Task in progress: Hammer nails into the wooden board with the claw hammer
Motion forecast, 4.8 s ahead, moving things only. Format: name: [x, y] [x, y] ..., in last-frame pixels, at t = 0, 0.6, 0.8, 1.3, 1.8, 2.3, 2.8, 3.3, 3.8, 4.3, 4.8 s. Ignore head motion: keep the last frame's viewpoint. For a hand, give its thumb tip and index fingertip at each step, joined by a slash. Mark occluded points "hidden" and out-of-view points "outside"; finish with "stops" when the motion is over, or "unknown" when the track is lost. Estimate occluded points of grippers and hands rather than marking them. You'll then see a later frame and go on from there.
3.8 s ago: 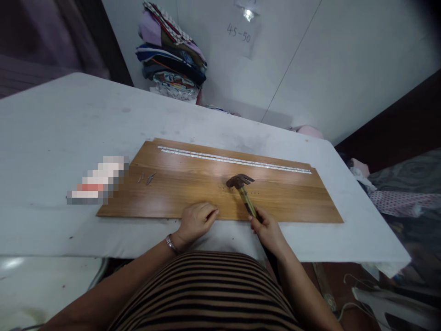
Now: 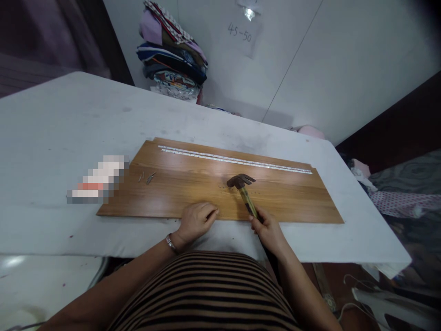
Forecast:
left hand: [216, 210]/[215, 214] [216, 210]/[215, 214] [216, 210]/[216, 214] [216, 210]/[215, 214] [216, 210]/[215, 214] [216, 210]/[215, 214] [216, 210]/[215, 214] [204, 196]/[207, 188] stops

